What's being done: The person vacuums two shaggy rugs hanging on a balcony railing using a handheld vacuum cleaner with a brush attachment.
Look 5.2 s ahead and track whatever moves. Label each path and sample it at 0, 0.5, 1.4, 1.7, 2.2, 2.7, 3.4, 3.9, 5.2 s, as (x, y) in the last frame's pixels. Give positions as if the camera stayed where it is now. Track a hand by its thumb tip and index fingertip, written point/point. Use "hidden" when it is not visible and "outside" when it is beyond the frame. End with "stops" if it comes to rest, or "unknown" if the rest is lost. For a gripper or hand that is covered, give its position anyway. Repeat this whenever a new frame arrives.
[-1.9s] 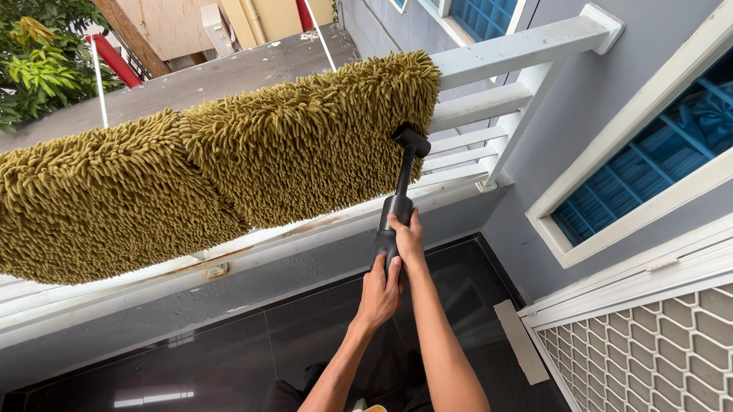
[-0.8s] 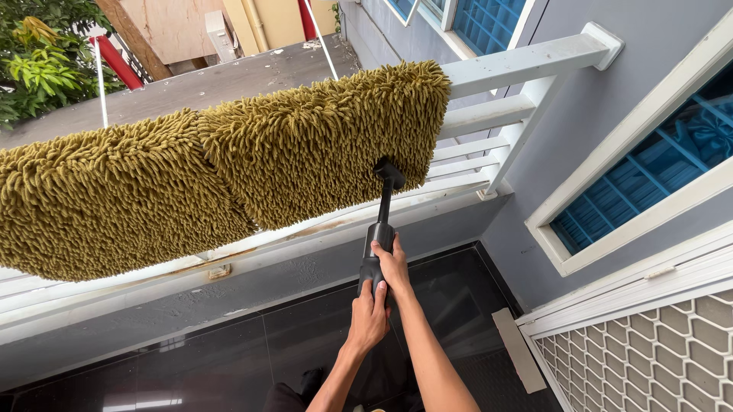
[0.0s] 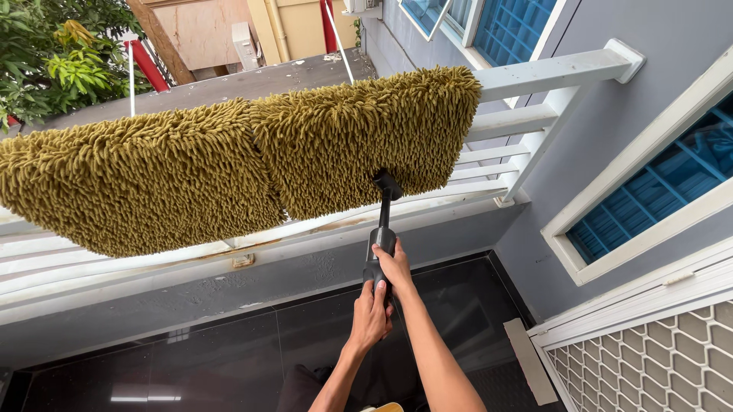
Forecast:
black handheld vacuum cleaner: (383, 238) (364, 209) (374, 226) (359, 252) (340, 236) (315, 257) (279, 225) (298, 260) (308, 228)
left hand: (381, 281)/(386, 292) (356, 270)/(365, 277) (369, 285)/(377, 289) (357, 294)/(363, 305) (319, 301)/(335, 314) (304, 307)/(317, 319) (268, 299)/(291, 302) (290, 315)/(308, 321) (308, 297)/(323, 300)
right hand: (375, 246)/(388, 237) (368, 187)/(367, 201) (370, 264)/(395, 237) (356, 277)/(376, 259) (354, 209)/(346, 220) (312, 252)/(326, 242) (279, 195)/(283, 208) (295, 255)/(306, 257) (311, 257)/(334, 232)

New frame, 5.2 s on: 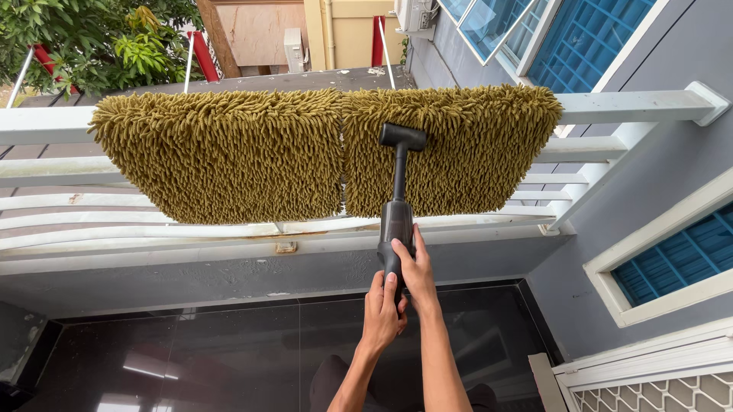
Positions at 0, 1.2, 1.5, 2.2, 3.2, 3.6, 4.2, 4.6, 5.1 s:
black handheld vacuum cleaner: (396, 214) (389, 251) (398, 216) (397, 221) (377, 238) (377, 255) (372, 246) (374, 228) (372, 252)
left hand: (391, 277)/(402, 284) (387, 293)/(395, 303) (395, 278)/(403, 285) (392, 280)/(401, 287) (374, 288)/(381, 298) (374, 295)/(381, 305) (371, 291)/(378, 300) (370, 289)/(379, 298) (364, 294)/(374, 305)
right hand: (395, 242)/(413, 224) (392, 267)/(394, 258) (403, 239)/(408, 224) (402, 243)/(408, 231) (379, 253)/(386, 246) (380, 268)/(386, 264) (377, 256)/(380, 255) (371, 202)/(371, 210) (384, 223)/(372, 239)

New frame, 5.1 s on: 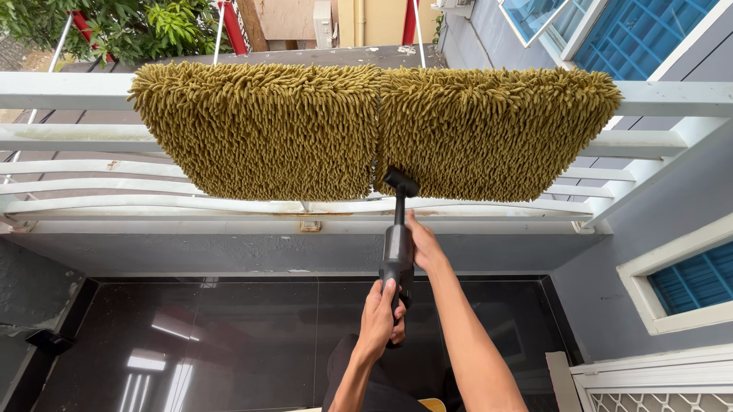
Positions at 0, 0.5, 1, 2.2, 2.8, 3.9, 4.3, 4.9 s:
black handheld vacuum cleaner: (397, 238) (420, 207) (416, 234) (451, 211) (455, 224) (487, 208) (467, 247) (477, 226)
left hand: (388, 281)/(398, 293) (410, 265)/(416, 278) (413, 274)/(416, 284) (446, 265)/(449, 277) (453, 277)/(453, 283) (485, 264)/(483, 273) (472, 283)/(470, 295) (474, 266)/(474, 278)
right hand: (410, 209)/(397, 225) (432, 182)/(418, 194) (403, 241)/(408, 244) (446, 218)/(467, 205) (451, 229)/(465, 218) (482, 217)/(497, 206) (461, 252)/(474, 248) (469, 232)/(485, 226)

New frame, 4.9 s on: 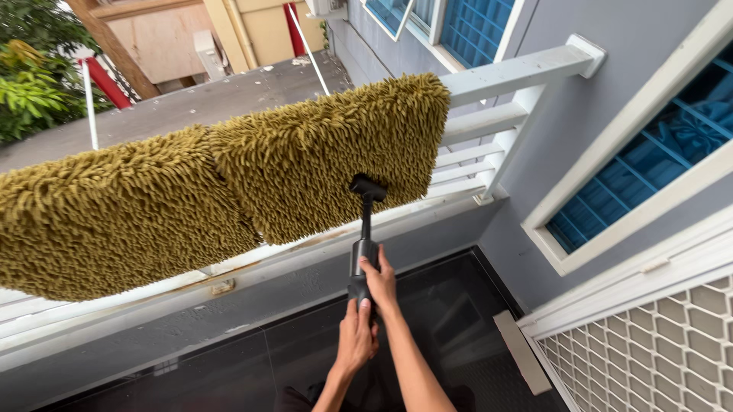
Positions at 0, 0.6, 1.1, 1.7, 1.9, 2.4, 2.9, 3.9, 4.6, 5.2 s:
black handheld vacuum cleaner: (364, 252) (396, 212) (373, 267) (389, 223) (379, 247) (421, 208) (384, 256) (389, 241) (382, 228) (398, 242)
left hand: (364, 299)/(370, 308) (391, 275)/(395, 284) (373, 308)/(376, 317) (385, 271)/(389, 283) (378, 286)/(381, 296) (413, 259)/(416, 269) (382, 291)/(386, 304) (388, 281)/(390, 291) (379, 270)/(377, 272) (394, 283)/(388, 282)
right hand: (361, 258)/(380, 243) (394, 223)/(414, 207) (372, 272)/(388, 263) (386, 228)/(403, 216) (376, 253)/(392, 244) (417, 216)/(441, 205) (381, 257)/(399, 250) (387, 247)/(403, 240) (382, 234)/(394, 227) (401, 249)/(410, 247)

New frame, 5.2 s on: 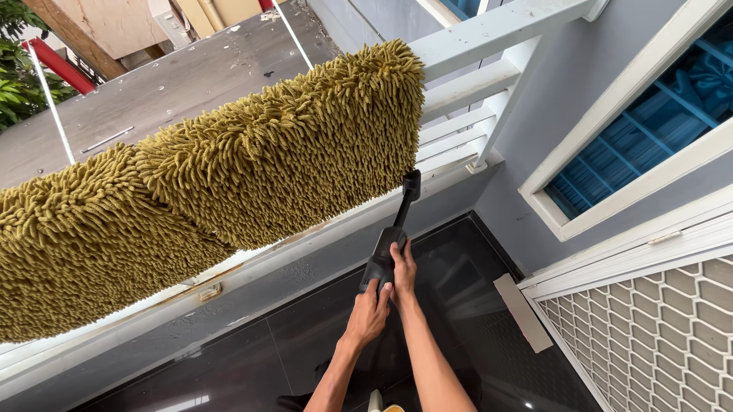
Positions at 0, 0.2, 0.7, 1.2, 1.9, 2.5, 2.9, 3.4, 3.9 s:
black handheld vacuum cleaner: (391, 238) (378, 234) (321, 283) (312, 266) (269, 279) (272, 314) (247, 296) (238, 316) (257, 325)
left hand: (389, 288)/(383, 285) (379, 281)/(372, 277) (321, 339)/(319, 334) (307, 334)/(319, 334) (267, 366)/(286, 366) (251, 402)/(273, 401) (242, 385)/(266, 382) (237, 410)/(263, 405) (246, 397)/(271, 395)
right hand: (394, 244)/(405, 238) (384, 239)/(392, 232) (324, 287)/(338, 271) (314, 272)/(331, 246) (267, 293)/(299, 256) (278, 276)/(274, 285) (252, 256)/(258, 272) (235, 304)/(254, 288) (250, 313)/(269, 301)

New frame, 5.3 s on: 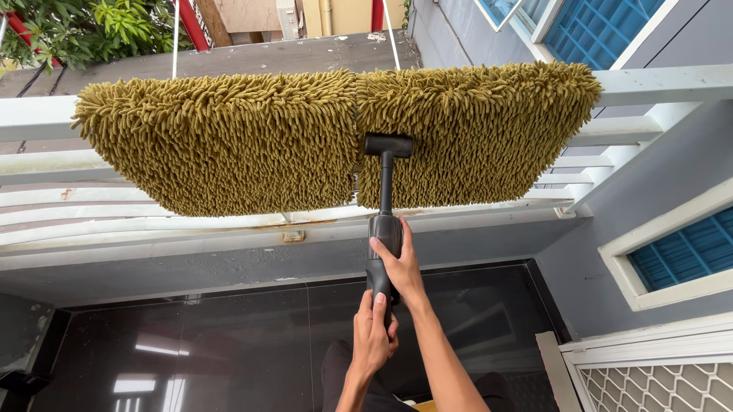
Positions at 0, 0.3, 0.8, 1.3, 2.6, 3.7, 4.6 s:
black handheld vacuum cleaner: (385, 229) (384, 258) (388, 213) (381, 236) (380, 237) (384, 241) (373, 250)
left hand: (378, 295)/(390, 304) (375, 304)/(388, 316) (382, 282)/(397, 291) (373, 295)/(387, 304) (371, 288)/(384, 302) (380, 289)/(388, 300) (363, 295)/(376, 307)
right hand: (373, 240)/(398, 217) (375, 264)/(390, 250) (380, 225)/(405, 200) (376, 245)/(393, 228) (379, 239)/(398, 226) (386, 246)/(394, 234) (374, 253)/(391, 243)

